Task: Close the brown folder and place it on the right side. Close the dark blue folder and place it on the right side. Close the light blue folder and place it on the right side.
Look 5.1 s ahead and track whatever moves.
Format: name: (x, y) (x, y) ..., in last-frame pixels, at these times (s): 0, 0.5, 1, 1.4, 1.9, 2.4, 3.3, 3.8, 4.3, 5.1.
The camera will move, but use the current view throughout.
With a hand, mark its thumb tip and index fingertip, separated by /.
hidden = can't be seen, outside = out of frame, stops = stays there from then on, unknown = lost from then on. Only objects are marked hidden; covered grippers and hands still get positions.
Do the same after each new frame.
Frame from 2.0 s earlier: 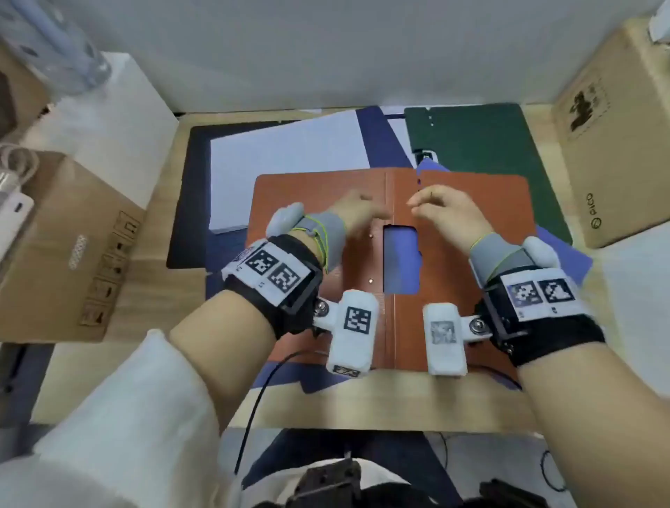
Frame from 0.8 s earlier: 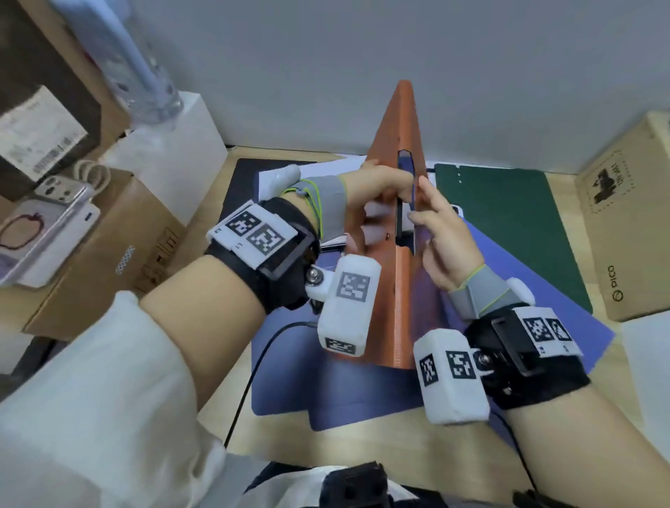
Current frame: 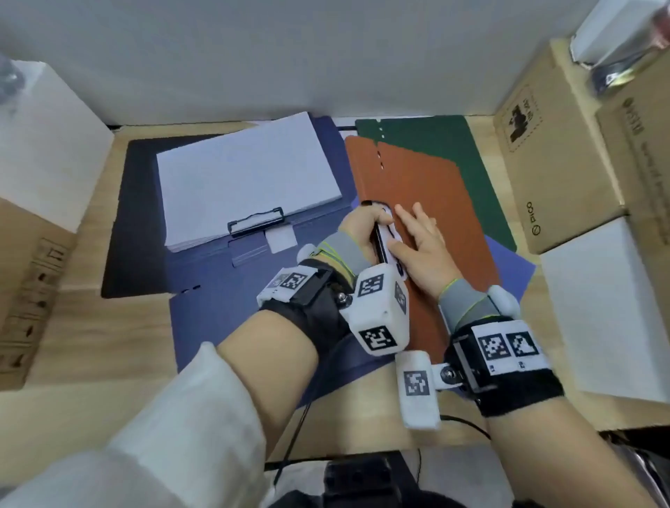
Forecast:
brown folder: (429, 236) (485, 261) (462, 256) stops
dark blue folder: (262, 230) (262, 230) (268, 237) (234, 251) (191, 251) (199, 222) (287, 211) (444, 266) (474, 273) (475, 263)
light blue folder: (508, 267) (508, 267) (508, 267) (508, 267) (508, 267) (508, 267) (508, 267) (508, 267) (508, 267) (367, 260)
left hand: (391, 224)/(400, 221) (414, 235)/(418, 229) (242, 254)/(228, 241) (166, 312)/(141, 305) outside (169, 290)/(198, 277) (223, 241)/(231, 231) (386, 255)/(391, 244) (409, 272)/(421, 274) (334, 276)/(337, 258)
right hand: (389, 238)/(393, 202) (424, 254)/(427, 229) (393, 267)/(351, 236) (335, 286)/(310, 262) (309, 245)/(284, 233) (270, 239)/(270, 252) (340, 204)/(377, 162) (454, 275)/(472, 246) (469, 282)/(489, 249) (410, 288)/(405, 234)

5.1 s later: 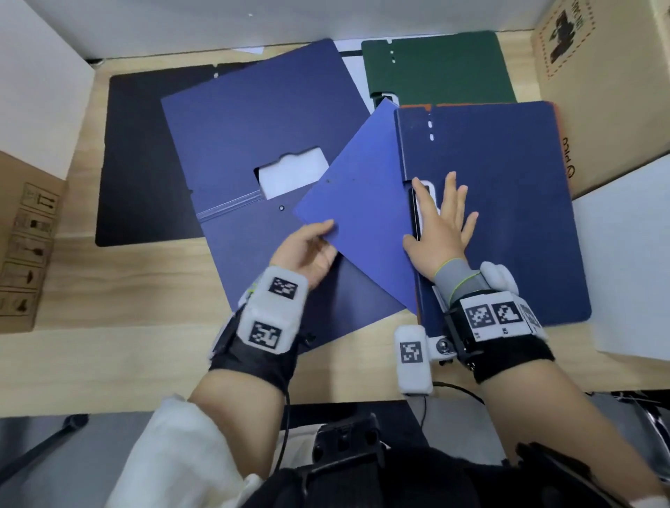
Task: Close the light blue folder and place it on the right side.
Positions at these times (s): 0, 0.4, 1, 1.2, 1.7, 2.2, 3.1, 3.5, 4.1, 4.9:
light blue folder: (366, 204) (364, 202) (294, 176) (281, 152) (330, 125) (437, 178) (499, 207) (405, 166) stops
dark blue folder: (283, 189) (283, 189) (283, 189) (283, 189) (283, 189) (283, 189) (283, 189) (288, 189) (251, 190) outside
left hand: (333, 225)/(337, 206) (364, 234)/(363, 219) (247, 135)/(246, 117) (241, 101)/(241, 82) (251, 140)/(239, 146) (343, 179)/(357, 177) (369, 205)/(364, 184) (332, 221)/(310, 187) (288, 202)/(268, 167) outside
right hand: (417, 239)/(415, 178) (416, 234)/(417, 174) (343, 196)/(342, 168) (262, 193)/(284, 129) (398, 93)/(322, 24) (504, 173)/(520, 130) (409, 201)/(427, 163) (374, 221)/(383, 179) (377, 183)/(396, 163) (319, 11)/outside

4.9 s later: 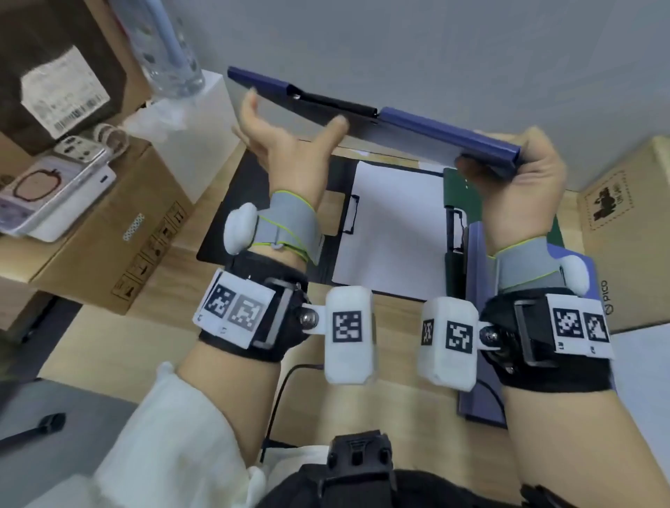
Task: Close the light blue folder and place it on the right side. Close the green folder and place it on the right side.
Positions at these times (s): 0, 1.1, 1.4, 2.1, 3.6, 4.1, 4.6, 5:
dark blue folder: (377, 124) (527, 306) (567, 325) (567, 311) stops
dark green folder: (461, 215) (461, 215) (461, 215) (461, 215) (408, 220) (450, 212) (526, 314) (542, 327)
left hand: (344, 118)/(268, 97) (483, 292)/(473, 273) (503, 306)/(499, 295) (446, 273)/(457, 268) (360, 234)/(363, 230) (370, 230)/(375, 211) (476, 289)/(478, 289) (500, 309)/(479, 304)
right hand: (467, 167)/(494, 154) (517, 320)/(520, 309) (538, 336)/(546, 327) (456, 321)/(489, 267) (448, 290)/(466, 261) (525, 249)/(523, 276) (566, 336)/(592, 325) (543, 345)/(573, 341)

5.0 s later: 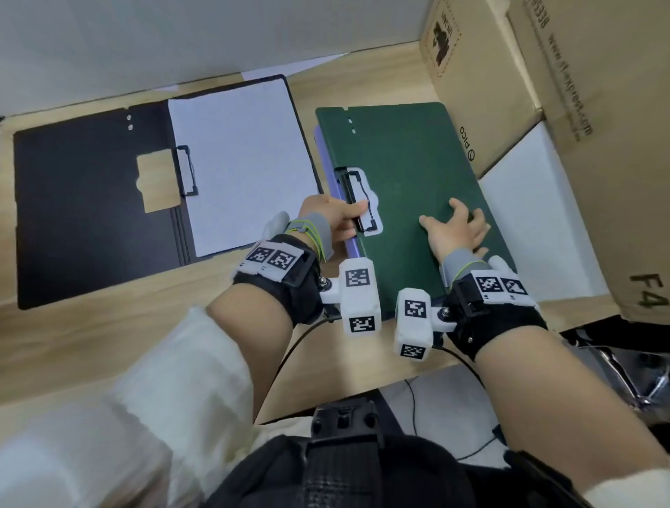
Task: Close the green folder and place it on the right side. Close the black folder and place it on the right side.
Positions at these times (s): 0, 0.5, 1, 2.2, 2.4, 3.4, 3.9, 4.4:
dark blue folder: (392, 186) (392, 186) (392, 186) (392, 186) (392, 186) (392, 186) (392, 186) (418, 282)
dark green folder: (410, 204) (406, 189) (406, 189) (406, 189) (406, 189) (406, 189) (406, 189) (398, 299)
olive folder with black inside: (176, 183) (176, 183) (176, 183) (207, 148) (182, 147) (326, 164) (396, 195) (394, 186)
left hand: (369, 204)/(345, 209) (270, 174)/(278, 186) (97, 264)/(122, 270) (139, 233)/(155, 233) (146, 230)/(163, 220) (279, 198)/(275, 192) (382, 204)/(357, 218) (372, 197)/(359, 196)
right hand: (423, 219)/(449, 200) (344, 182)/(370, 133) (197, 239)/(184, 200) (158, 250)/(171, 238) (166, 251)/(171, 234) (400, 147)/(410, 152) (455, 190)/(474, 186) (448, 174)/(464, 192)

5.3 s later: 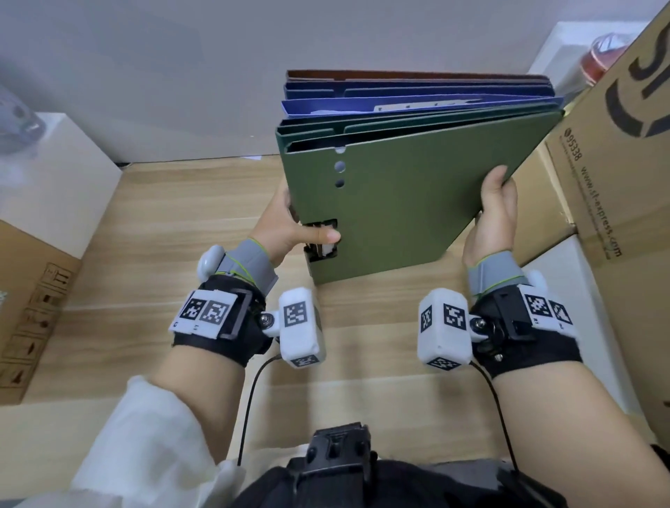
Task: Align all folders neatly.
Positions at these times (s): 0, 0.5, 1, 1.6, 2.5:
light blue folder: (419, 105) (415, 101) (407, 99) (417, 104) hidden
dark blue folder: (419, 93) (398, 88) (376, 78) (413, 87) hidden
dark green folder: (419, 119) (412, 109) (402, 110) (418, 112) hidden
olive folder with black inside: (408, 199) (410, 190) (407, 190) (408, 189) (425, 193)
left hand: (338, 241)/(327, 188) (352, 145)/(303, 99) (346, 118)/(307, 63) (356, 243)/(326, 224) (395, 208)/(386, 206)
right hand: (494, 162)/(487, 158) (492, 117)/(517, 122) (532, 83)/(534, 102) (429, 197)/(451, 195) (453, 226)/(470, 213)

